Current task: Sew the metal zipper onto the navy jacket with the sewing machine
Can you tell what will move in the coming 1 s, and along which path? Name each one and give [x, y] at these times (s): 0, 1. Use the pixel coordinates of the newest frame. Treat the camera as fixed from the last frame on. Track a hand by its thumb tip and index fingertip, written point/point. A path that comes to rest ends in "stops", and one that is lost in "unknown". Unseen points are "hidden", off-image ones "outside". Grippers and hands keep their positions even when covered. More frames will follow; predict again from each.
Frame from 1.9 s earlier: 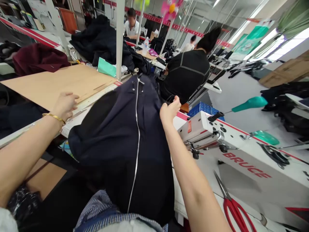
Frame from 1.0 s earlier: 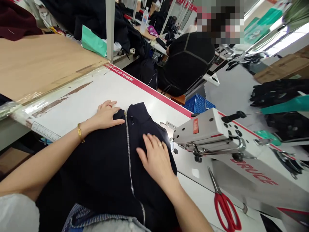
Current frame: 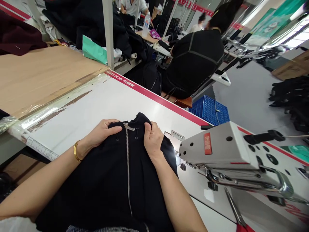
right hand: [147, 124]/[145, 126] [131, 130]/[130, 128]

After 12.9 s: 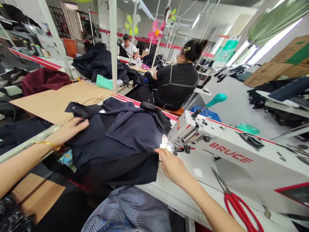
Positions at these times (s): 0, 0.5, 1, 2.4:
navy jacket with metal zipper: [118, 142] [110, 136] [120, 132] [129, 126]
right hand: [164, 161]/[155, 152] [144, 134]/[138, 130] [159, 158]/[150, 163] [159, 147]/[162, 139]

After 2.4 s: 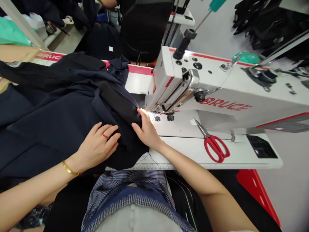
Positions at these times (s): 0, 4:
navy jacket with metal zipper: [72, 113] [95, 144]
left hand: [115, 143]/[119, 136] [64, 97]/[55, 96]
right hand: [134, 123]/[137, 109] [117, 176]/[106, 171]

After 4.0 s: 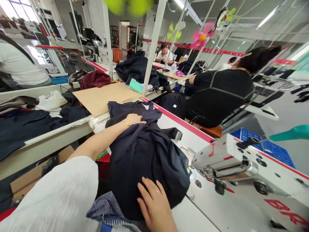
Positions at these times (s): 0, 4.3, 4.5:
navy jacket with metal zipper: [142, 158] [142, 148] [138, 146]
left hand: [146, 121]/[141, 118] [135, 196]/[129, 199] unknown
right hand: [142, 198]/[139, 183] [151, 229]/[151, 221] [152, 231]/outside

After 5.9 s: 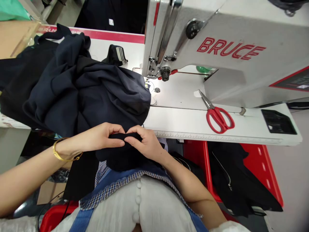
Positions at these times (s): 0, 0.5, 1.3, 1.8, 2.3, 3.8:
navy jacket with metal zipper: [87, 97] [85, 100] [86, 100] [93, 98] [101, 97] [104, 97]
left hand: [126, 146]/[123, 143] [109, 141]/[119, 142] [123, 153]/[124, 154] unknown
right hand: [126, 140]/[126, 134] [139, 143]/[138, 143] [139, 144]/[139, 145] unknown

